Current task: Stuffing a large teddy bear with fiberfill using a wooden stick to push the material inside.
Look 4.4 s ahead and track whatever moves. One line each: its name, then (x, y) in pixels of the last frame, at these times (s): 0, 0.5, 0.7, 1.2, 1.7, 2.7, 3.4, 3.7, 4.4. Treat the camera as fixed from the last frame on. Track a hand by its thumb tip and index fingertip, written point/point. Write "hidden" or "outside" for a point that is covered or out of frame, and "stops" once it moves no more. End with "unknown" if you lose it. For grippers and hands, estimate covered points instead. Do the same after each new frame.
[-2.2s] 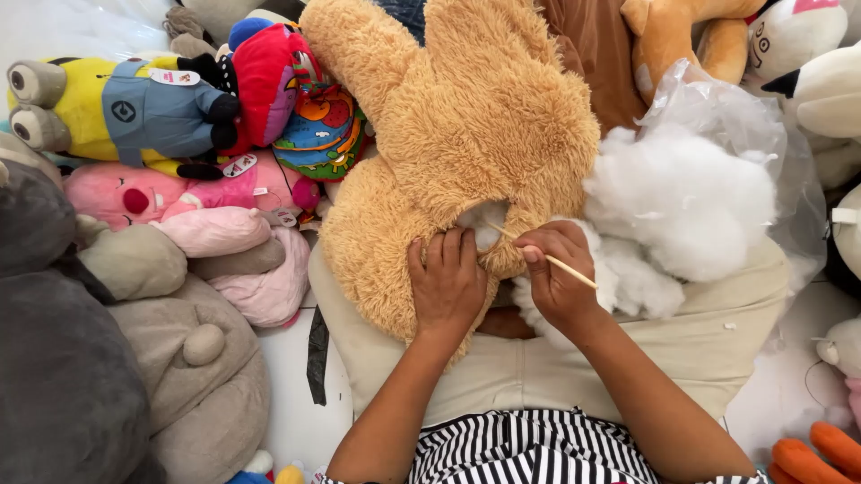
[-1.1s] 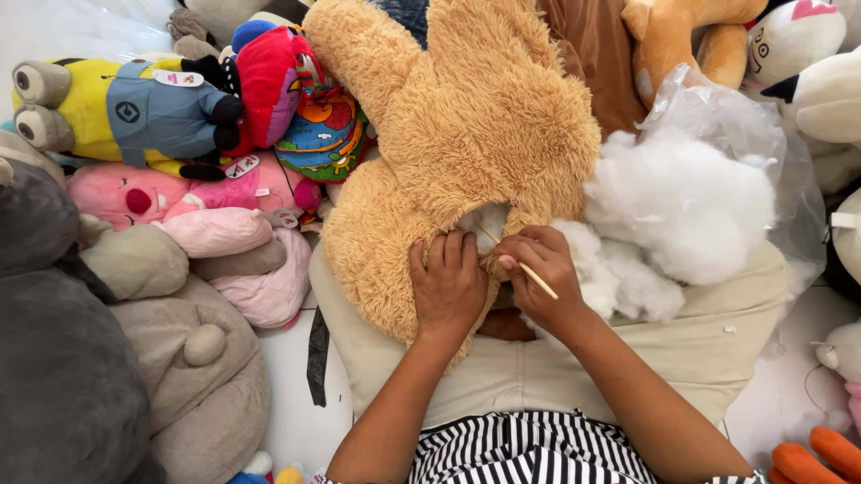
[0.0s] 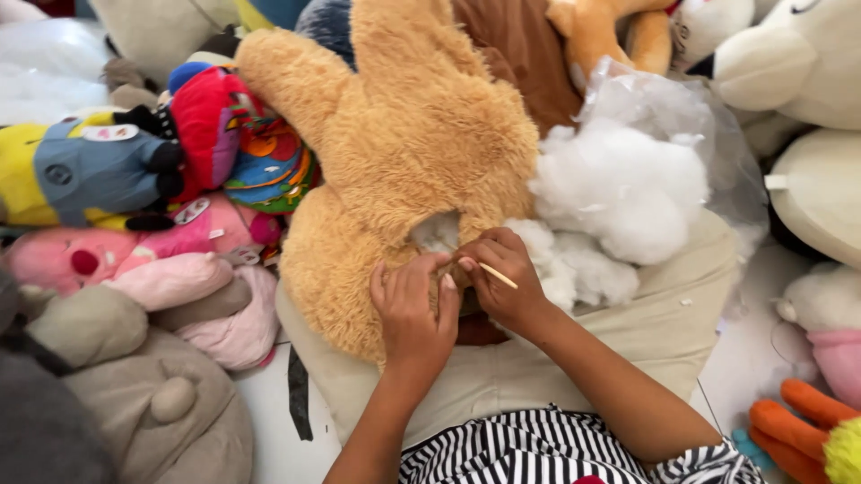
thin wooden stick: (479, 266) (653, 244) (592, 255) (547, 247) (592, 245) (610, 254) (445, 236) (532, 221) (478, 248)
small clump of white fiberfill: (541, 265) (541, 265) (541, 265) (541, 265) (555, 289) (562, 283) (491, 289) stops
right hand: (460, 259)/(456, 262) (639, 233)/(613, 247) (586, 258)/(583, 261) (541, 259)/(544, 244) (571, 257)/(570, 254) (585, 246)/(575, 248) (439, 248)/(432, 214) (521, 205)/(497, 204) (456, 246)/(445, 244)

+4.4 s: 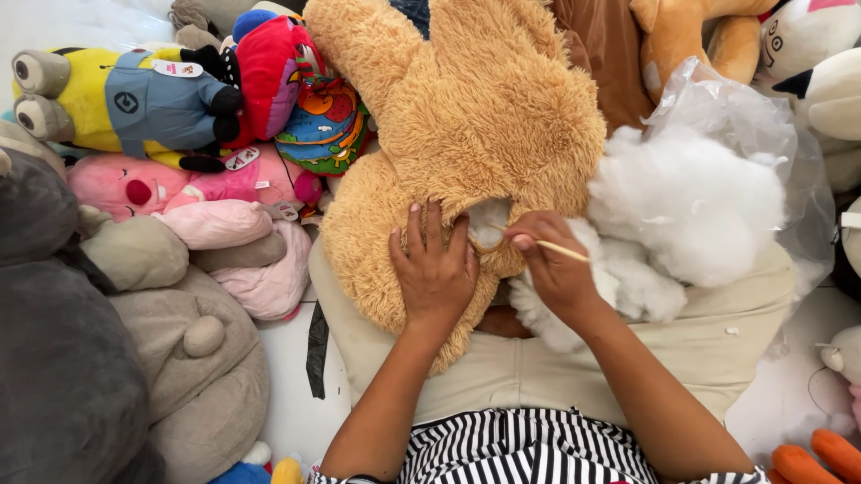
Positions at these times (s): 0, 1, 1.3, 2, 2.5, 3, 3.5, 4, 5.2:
thin wooden stick: (541, 242) (537, 244) (524, 244) (515, 239) (522, 240) (547, 245) (544, 241) (530, 244) (551, 245)
left hand: (467, 243)/(465, 220) (464, 243)/(466, 227) (465, 243)/(461, 237) (464, 242)/(461, 238) (464, 241)/(461, 237) (460, 241)/(459, 224) (462, 242)/(458, 226) (466, 243)/(465, 224) (465, 244)/(462, 230)
right hand: (519, 236)/(506, 232) (521, 237)/(508, 230) (505, 238)/(494, 234) (498, 231)/(487, 226) (501, 232)/(489, 230) (526, 233)/(509, 230) (525, 231)/(511, 228) (514, 236)/(501, 239) (533, 237)/(519, 231)

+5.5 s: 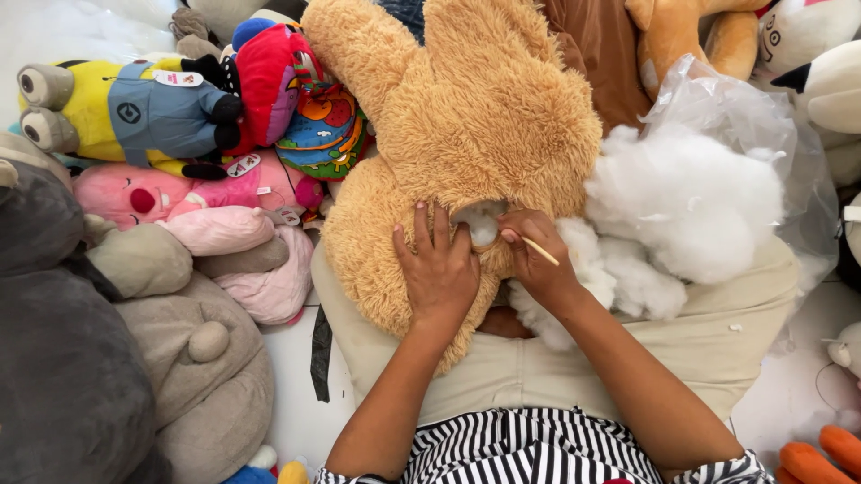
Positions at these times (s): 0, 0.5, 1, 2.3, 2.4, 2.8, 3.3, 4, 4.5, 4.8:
thin wooden stick: (525, 241) (536, 243) (549, 249) (533, 240) (521, 235) (553, 248) (550, 247) (670, 229) (616, 251) (597, 276)
small clump of white fiberfill: (574, 280) (574, 280) (574, 280) (574, 280) (574, 280) (574, 280) (574, 280) (574, 280) (574, 280) (705, 281)
left hand: (465, 245)/(463, 233) (465, 245)/(463, 232) (466, 245)/(463, 232) (465, 244)/(463, 232) (465, 246)/(463, 231) (466, 246)/(463, 232) (465, 247)/(463, 233) (467, 248)/(472, 219) (555, 303)/(537, 279) (580, 305)/(544, 288)
right hand: (503, 227)/(498, 229) (512, 231)/(506, 229) (533, 243)/(519, 235) (512, 229)/(506, 229) (502, 226)/(499, 225) (536, 237)/(522, 236) (533, 237)/(520, 235) (676, 216)/(633, 235) (605, 267)/(608, 255) (582, 279)/(579, 246)

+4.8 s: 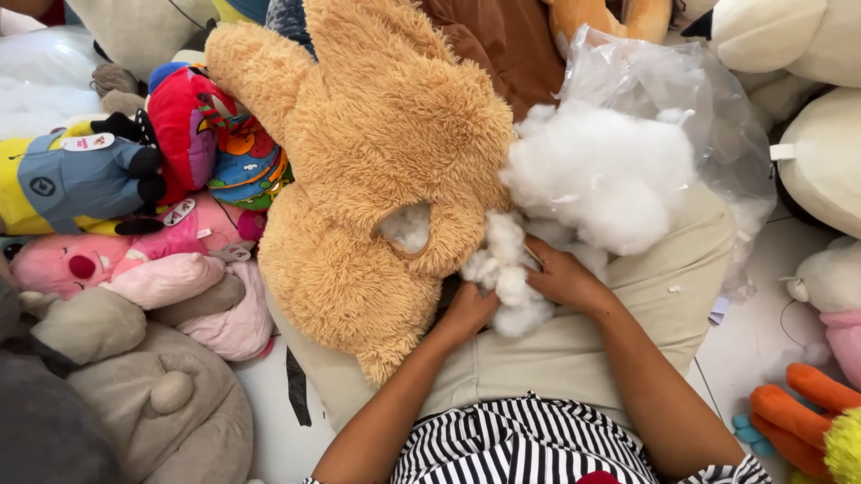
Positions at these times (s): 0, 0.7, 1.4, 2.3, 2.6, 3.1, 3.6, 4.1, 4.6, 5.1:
thin wooden stick: (533, 257) (535, 187) (629, 240) (633, 231) (584, 237) (592, 236) (584, 234) (582, 242) (417, 211) (519, 216)
small clump of white fiberfill: (507, 273) (520, 238) (536, 238) (537, 243) (528, 258) (542, 258) (535, 275) (512, 282) (433, 291) (433, 291)
left hand: (508, 292)/(480, 279) (501, 265)/(485, 219) (521, 262)/(539, 235) (537, 294)/(542, 253) (520, 277)/(516, 241) (534, 241)/(519, 226) (538, 247)/(537, 222) (534, 253)/(526, 232) (374, 251)/(371, 240) (382, 251)/(389, 240)
right hand: (517, 263)/(512, 231) (511, 244)/(511, 222) (580, 244)/(584, 211) (601, 227)/(589, 222) (576, 250)/(581, 248) (573, 238)/(572, 217) (540, 242)/(535, 233) (537, 246)/(530, 240) (408, 232)/(406, 217) (516, 197)/(468, 190)

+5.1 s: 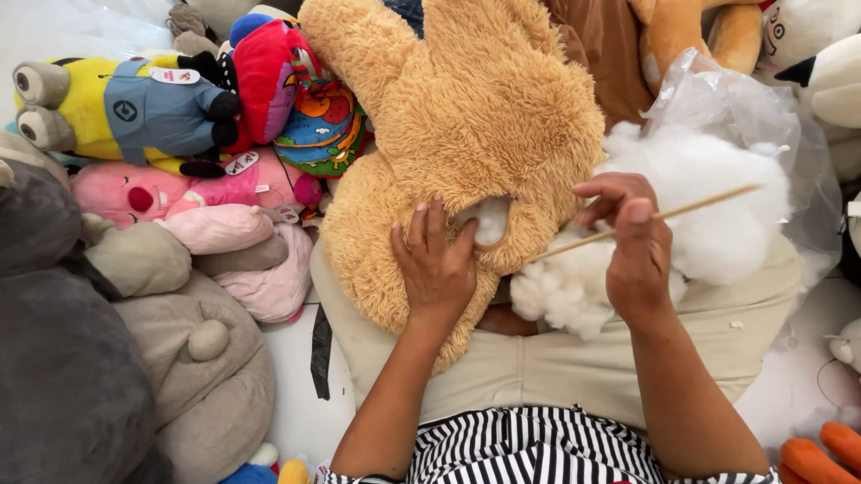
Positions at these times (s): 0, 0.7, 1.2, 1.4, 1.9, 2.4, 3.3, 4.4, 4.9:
thin wooden stick: (643, 222) (545, 236) (562, 248) (532, 247) (533, 263) (532, 269) (517, 270) (631, 237) (632, 238)
small clump of white fiberfill: (573, 284) (573, 284) (573, 284) (573, 284) (573, 284) (573, 284) (573, 284) (621, 282) (621, 282)
left hand: (467, 236)/(474, 227) (465, 234)/(475, 218) (460, 231)/(467, 210) (463, 230)/(466, 214) (462, 229)/(466, 214) (464, 229)/(467, 216) (468, 231)/(470, 224) (571, 307)/(550, 259) (546, 306)/(546, 278)
right hand: (653, 202)/(583, 189) (518, 226)/(513, 220) (539, 237)/(525, 233) (504, 236)/(499, 232) (507, 256)/(502, 244) (503, 254)/(503, 245) (489, 249)/(493, 241) (616, 257)/(630, 241) (622, 256)/(633, 241)

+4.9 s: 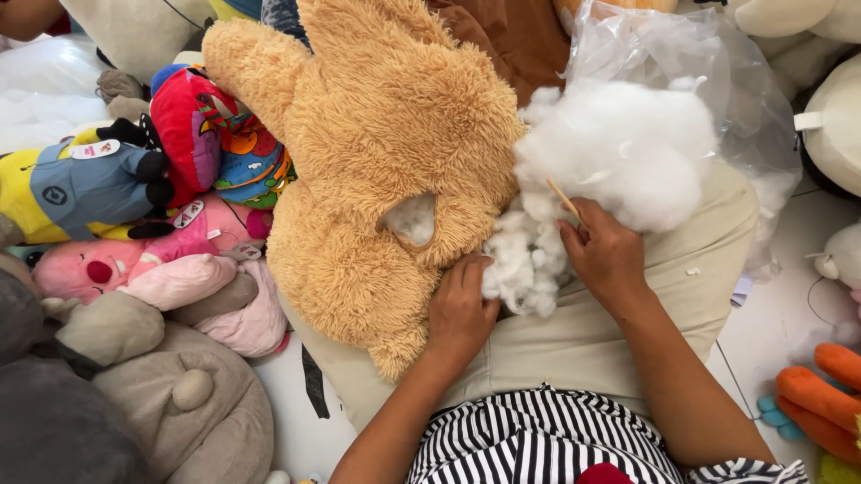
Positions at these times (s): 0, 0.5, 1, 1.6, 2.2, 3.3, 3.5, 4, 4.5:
thin wooden stick: (568, 204) (547, 228) (567, 221) (467, 223) (514, 251) (453, 253) (450, 251) (442, 258) (440, 251)
small clump of white fiberfill: (526, 262) (520, 261) (531, 257) (424, 277) stops
left hand: (496, 290)/(489, 263) (496, 286)/(486, 245) (522, 300)/(530, 244) (414, 230)/(409, 217) (393, 243)/(395, 227) (395, 234)/(395, 208) (397, 235)/(395, 209) (399, 231)/(395, 212) (403, 229)/(396, 209)
right hand: (563, 224)/(569, 207) (550, 247)/(547, 236) (549, 240)/(546, 236) (467, 236)/(462, 245) (486, 254)/(467, 240) (433, 256)/(423, 246) (424, 246)/(418, 239) (416, 259)/(414, 249) (412, 250)/(410, 237)

